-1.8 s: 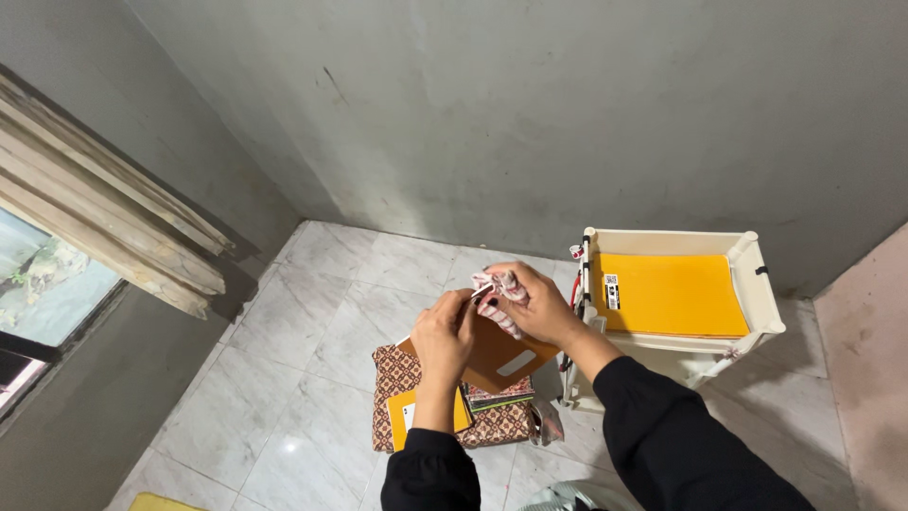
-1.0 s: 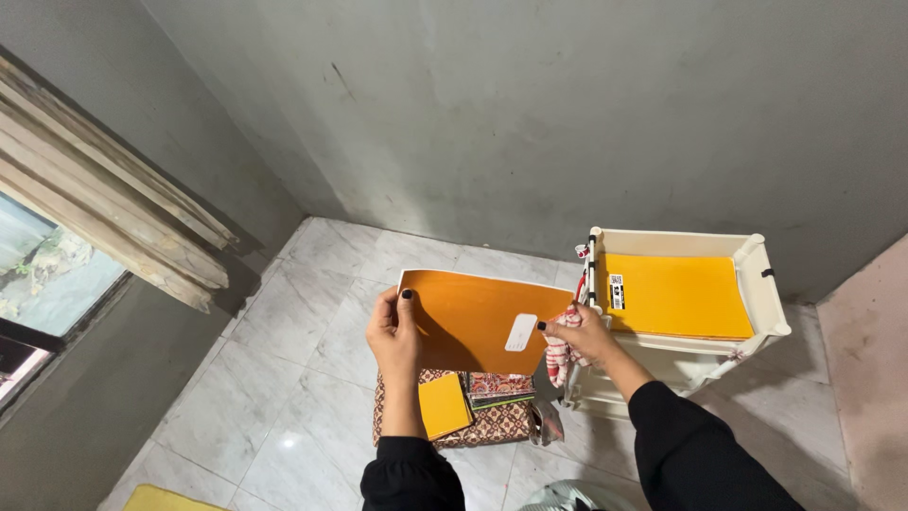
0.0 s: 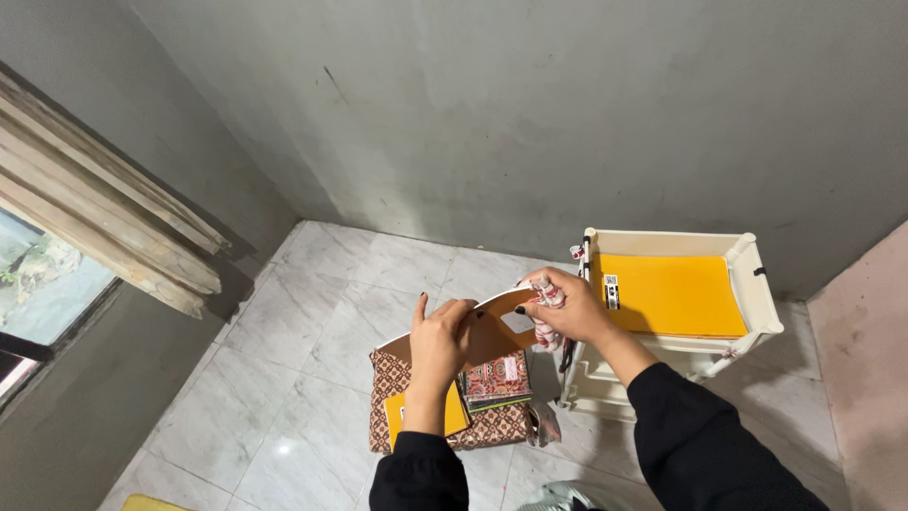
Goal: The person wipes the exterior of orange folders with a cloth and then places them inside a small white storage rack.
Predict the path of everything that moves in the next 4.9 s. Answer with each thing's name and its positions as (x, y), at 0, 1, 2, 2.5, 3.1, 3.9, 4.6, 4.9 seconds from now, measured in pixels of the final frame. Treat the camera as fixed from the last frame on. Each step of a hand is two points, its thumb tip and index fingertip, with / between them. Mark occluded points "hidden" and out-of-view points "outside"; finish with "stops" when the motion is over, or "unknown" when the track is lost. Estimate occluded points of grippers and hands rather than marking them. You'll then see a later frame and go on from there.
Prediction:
red and white checked cloth: (546, 315) (613, 333) (753, 334) (752, 327) (781, 321) (756, 320) (755, 336) (757, 342)
orange folder with white label: (471, 338) (531, 312) (666, 283) (660, 295) (656, 293) (651, 296) (654, 303) (657, 306)
left hand: (471, 314)/(473, 309) (495, 287)/(485, 269) (585, 293)/(586, 270) (582, 294)/(574, 304) (579, 304)/(581, 291) (616, 343)/(616, 318) (610, 339)/(607, 344) (612, 340)/(610, 348)
right hand: (523, 308)/(525, 286) (603, 312)/(601, 302) (737, 300)/(743, 297) (723, 307)/(733, 302) (726, 298)/(717, 262) (695, 322)/(682, 317) (695, 345)/(693, 338) (696, 355)/(696, 348)

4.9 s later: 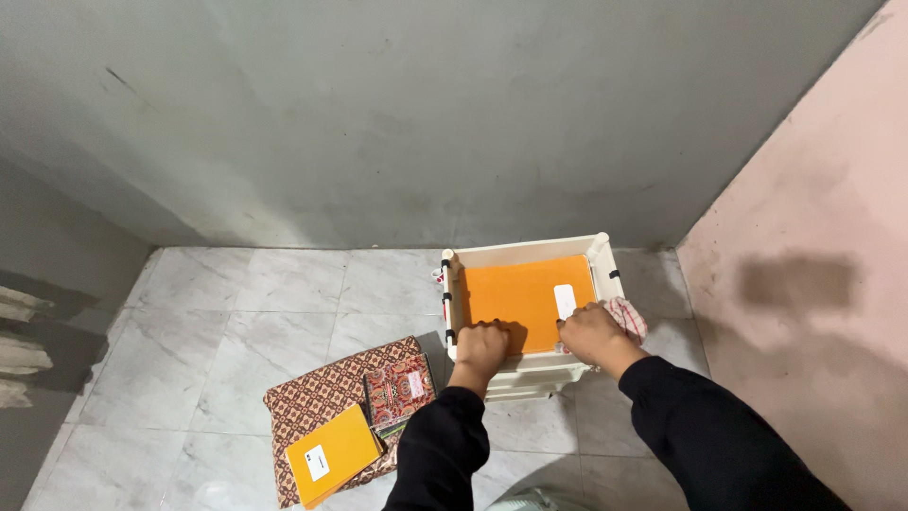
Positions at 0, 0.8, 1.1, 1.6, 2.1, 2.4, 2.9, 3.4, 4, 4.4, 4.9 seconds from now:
red and white checked cloth: (623, 318) (521, 301) (519, 289) (535, 336) (561, 283) (508, 359) (495, 309) (514, 349) (555, 340) (534, 339) (506, 360)
left hand: (498, 339)/(498, 347) (497, 350)/(498, 328) (497, 359)/(496, 353) (490, 346)/(491, 354) (478, 359)/(475, 358) (478, 359)/(471, 357) (495, 373)/(476, 326) (489, 368)/(485, 326) (484, 368)/(475, 333) (486, 371)/(480, 326) (463, 353)/(474, 308)
right hand: (573, 341)/(573, 333) (507, 342)/(494, 314) (526, 321)/(497, 303) (530, 359)/(517, 345) (549, 311)/(549, 270) (525, 359)/(496, 353) (504, 350)/(488, 326) (521, 375)/(494, 357) (562, 352)/(554, 338) (529, 338)/(521, 324) (510, 371)/(496, 365)

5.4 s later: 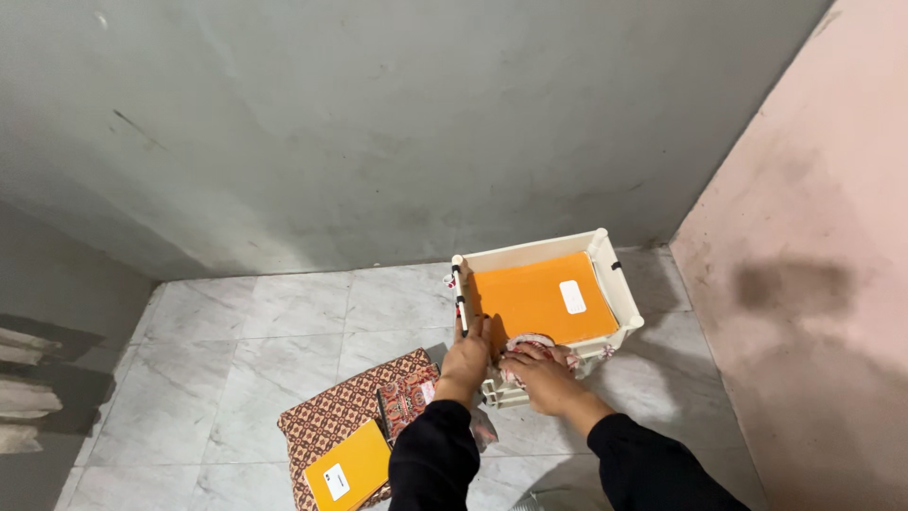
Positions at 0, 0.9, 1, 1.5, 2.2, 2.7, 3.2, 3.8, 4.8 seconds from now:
red and white checked cloth: (533, 353) (550, 426) (545, 429) (559, 399) (578, 361) (561, 351) (544, 384) (518, 395) (360, 386)
yellow folder with printed label: (350, 470) (350, 470) (350, 470) (350, 470) (350, 470) (350, 470) (444, 360) (417, 398) (368, 372)
left hand: (482, 351)/(485, 317) (498, 374)/(489, 330) (487, 375)/(479, 333) (485, 426)/(472, 386) (472, 383)/(467, 339) (469, 384)/(457, 341) (463, 400)/(427, 376) (385, 407)/(391, 396) (304, 420)/(327, 384)
right hand: (531, 385)/(500, 365) (521, 424)/(527, 404) (518, 426)/(524, 408) (540, 426)/(540, 419) (518, 366)/(514, 360) (507, 347)/(491, 320) (489, 394)/(479, 380) (472, 424)/(456, 400) (368, 420)/(333, 424)

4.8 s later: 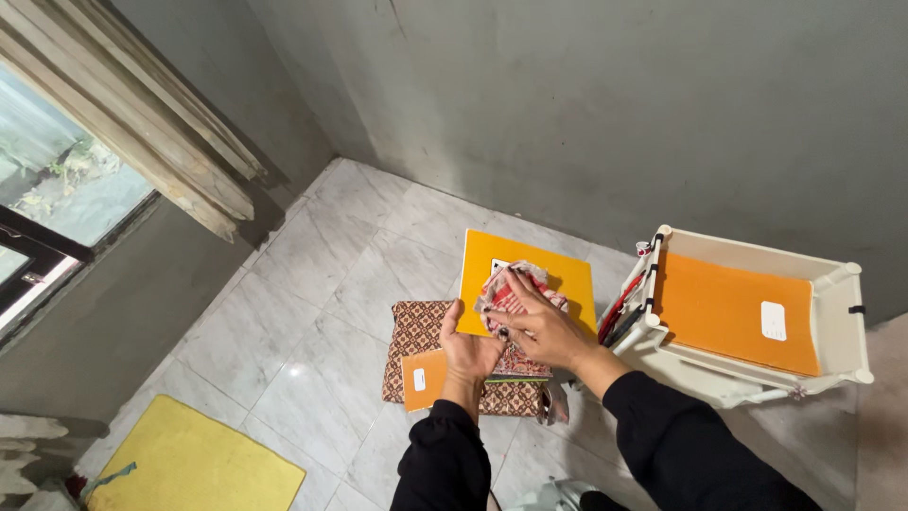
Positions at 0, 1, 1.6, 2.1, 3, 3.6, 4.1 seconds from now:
red and white checked cloth: (519, 295) (527, 273) (527, 261) (539, 295) (549, 292) stops
yellow folder with printed label: (528, 288) (551, 297) (552, 305) (538, 293) (554, 283) (576, 286) (575, 291)
left hand: (457, 303)/(486, 283) (480, 296)/(513, 281) (481, 302)/(511, 290) (471, 298)/(497, 282) (481, 299)/(512, 274) (492, 292)/(540, 267) (493, 295)/(531, 272)
right hand: (512, 328)/(486, 315) (494, 306)/(478, 278) (492, 280)/(482, 252) (507, 323)/(494, 300) (519, 319)/(513, 291) (531, 317)/(516, 293) (537, 320)/(526, 294)

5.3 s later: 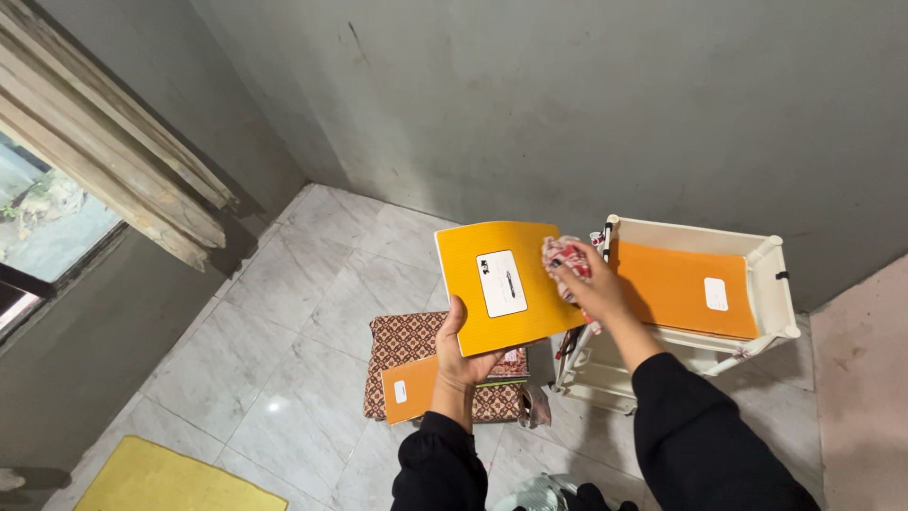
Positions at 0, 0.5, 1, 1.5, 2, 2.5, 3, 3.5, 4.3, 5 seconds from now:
red and white checked cloth: (566, 265) (575, 269) (557, 273) (520, 283) (538, 276) (501, 303) (524, 295) (513, 261) (498, 300) (578, 292)
yellow folder with printed label: (514, 285) (507, 270) (483, 282) (483, 282) (493, 288) (497, 277) (496, 282) (497, 293) (485, 280) (492, 290)
left hand: (452, 297)/(492, 280) (413, 307)/(474, 270) (475, 302)/(488, 283) (468, 302)/(494, 283) (449, 308)/(491, 278) (456, 305)/(497, 280) (454, 305)/(494, 278) (455, 310)/(497, 283) (442, 305)/(480, 278) (454, 299)/(476, 287)
right hand: (557, 271)/(569, 245) (565, 287)/(589, 249) (551, 290)/(568, 252) (515, 310)/(529, 254) (541, 289)/(542, 255) (491, 336)/(489, 302) (517, 321)/(515, 287) (513, 280)/(521, 241) (487, 335)/(485, 292) (564, 302)/(568, 283)

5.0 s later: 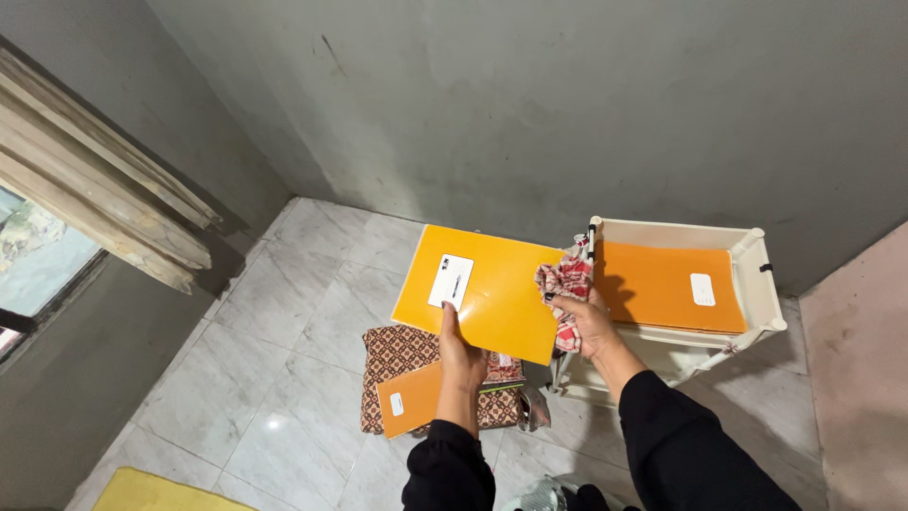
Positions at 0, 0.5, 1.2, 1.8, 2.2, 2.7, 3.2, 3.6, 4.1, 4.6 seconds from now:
red and white checked cloth: (566, 290) (567, 324) (544, 287) (520, 278) (477, 311) (477, 300) (515, 279) (481, 296) (536, 288) (532, 305)
yellow folder with printed label: (481, 292) (489, 308) (479, 310) (505, 326) (511, 334) (529, 341) (513, 336) (519, 328) (498, 327) (488, 327)
left hand: (443, 305)/(465, 290) (397, 303)/(437, 303) (414, 298)/(436, 278) (433, 302)/(455, 270) (432, 307)/(472, 282) (438, 305)/(484, 280) (447, 305)/(472, 272) (464, 303)/(475, 274) (436, 301)/(464, 270) (420, 295)/(442, 265)
right hand: (553, 300)/(556, 281) (563, 321)/(560, 302) (547, 311)/(533, 275) (524, 294)/(520, 258) (485, 340)/(456, 309) (478, 323)/(454, 296) (516, 286)/(520, 266) (481, 316)/(479, 281) (535, 289)/(531, 283) (528, 308)/(525, 281)

